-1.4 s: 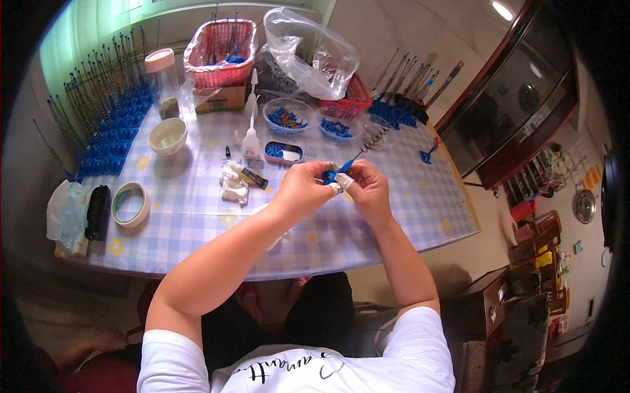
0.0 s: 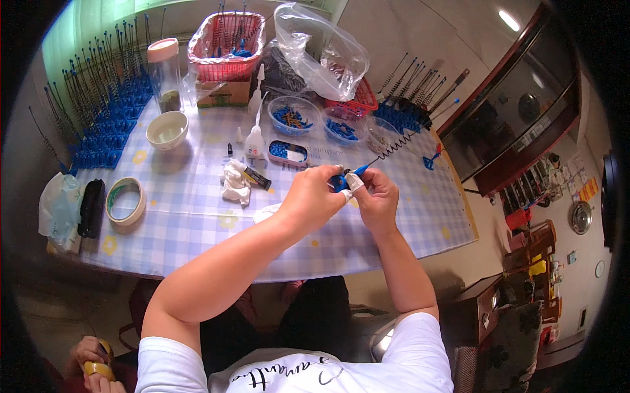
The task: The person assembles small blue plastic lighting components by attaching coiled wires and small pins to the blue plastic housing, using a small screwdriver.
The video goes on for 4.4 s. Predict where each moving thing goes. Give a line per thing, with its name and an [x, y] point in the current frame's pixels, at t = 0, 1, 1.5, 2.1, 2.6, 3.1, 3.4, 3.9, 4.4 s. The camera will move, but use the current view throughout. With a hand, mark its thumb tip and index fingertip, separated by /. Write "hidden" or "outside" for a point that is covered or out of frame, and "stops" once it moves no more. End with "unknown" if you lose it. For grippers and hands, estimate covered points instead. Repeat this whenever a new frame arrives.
left hand: [346, 192]/[339, 169] [350, 195]/[352, 177] [350, 198]/[353, 183] [345, 196]/[346, 180] [344, 190]/[341, 175] [345, 194]/[338, 166] [350, 195]/[339, 166] [348, 193]/[335, 162] [343, 196]/[332, 159]
right hand: [349, 180]/[353, 178] [359, 183]/[363, 161] [356, 185]/[356, 164] [348, 185]/[350, 172] [346, 183]/[350, 177] [371, 180]/[371, 168] [376, 177]/[374, 166] [371, 177]/[367, 164] [353, 182]/[355, 167]

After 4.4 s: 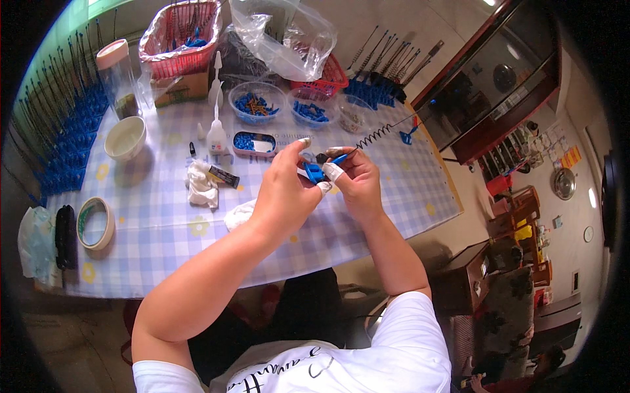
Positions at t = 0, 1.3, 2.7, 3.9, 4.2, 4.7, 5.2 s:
blue plastic component with coiled wire rod: [342, 158] [322, 158] [324, 164] [314, 167] stops
left hand: [319, 184]/[303, 146] [317, 177]/[316, 173] [314, 181]/[310, 172] [308, 169]/[309, 143] [319, 166]/[317, 153] [314, 167]/[316, 155] [309, 167]/[315, 153]
right hand: [327, 168]/[329, 152] [335, 159]/[329, 153] [324, 172]/[324, 166] [308, 189]/[303, 179] [308, 188]/[303, 172] [306, 189]/[303, 174] [308, 188]/[301, 169]

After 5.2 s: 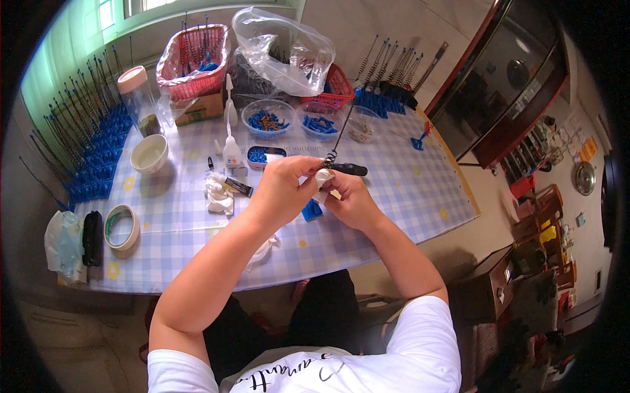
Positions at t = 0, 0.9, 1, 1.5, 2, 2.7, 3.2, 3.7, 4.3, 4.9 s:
blue plastic component with coiled wire rod: [324, 176] [323, 175] [323, 175] [319, 181] [329, 171] [337, 163] stops
left hand: [316, 176]/[321, 163] [316, 176]/[319, 163] [319, 180]/[319, 162] [298, 168]/[304, 148] [295, 178]/[300, 164] [328, 191]/[324, 176] [328, 190]/[321, 175] [328, 195]/[315, 167] [327, 195]/[315, 176] [324, 196]/[311, 172]
right hand: [317, 196]/[310, 179] [316, 196]/[309, 181] [316, 197]/[310, 181] [311, 206]/[310, 194] [319, 188]/[325, 187] [329, 173]/[329, 177] stops

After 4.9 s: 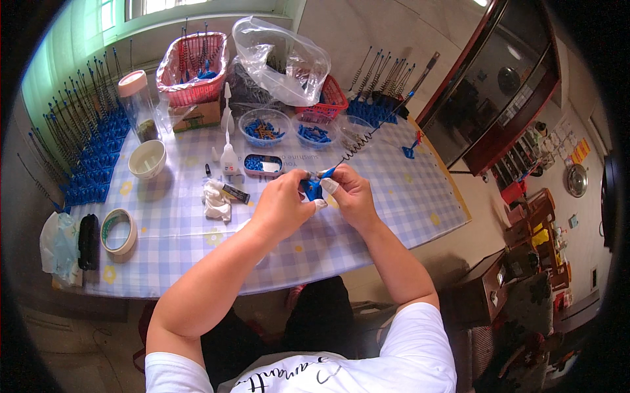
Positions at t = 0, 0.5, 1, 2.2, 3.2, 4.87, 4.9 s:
blue plastic component with coiled wire rod: [331, 171] [331, 171] [330, 171] [318, 175] [317, 184] [327, 169] [327, 169]
left hand: [318, 203]/[306, 180] [315, 202]/[305, 182] [315, 203]/[305, 181] [307, 209]/[297, 185] [305, 211]/[299, 194] [313, 202]/[302, 183] [313, 202]/[302, 182]
right hand: [323, 183]/[322, 180] [323, 183]/[324, 177] [324, 182]/[324, 178] [319, 187]/[314, 181] [316, 196]/[313, 187] [325, 181]/[320, 179] [325, 181]/[320, 179]

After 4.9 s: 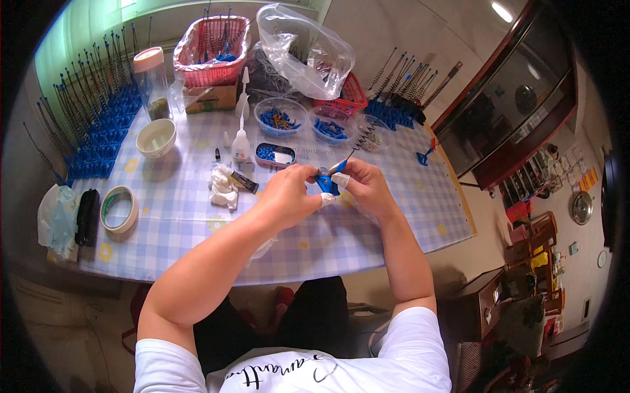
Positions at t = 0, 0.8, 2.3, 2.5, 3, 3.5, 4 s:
blue plastic component with coiled wire rod: [341, 166] [343, 163] [421, 148] stops
left hand: [323, 198]/[314, 177] [324, 197]/[312, 176] [312, 210]/[310, 193] [312, 212]/[311, 194] [304, 211]/[311, 194] [308, 214]/[311, 194] [314, 215]/[309, 195]
right hand: [337, 178]/[332, 175] [335, 176]/[332, 174] [420, 154]/[421, 150] [419, 153]/[421, 148] [430, 154]/[432, 150] [417, 154]/[420, 150] [415, 155]/[416, 151]

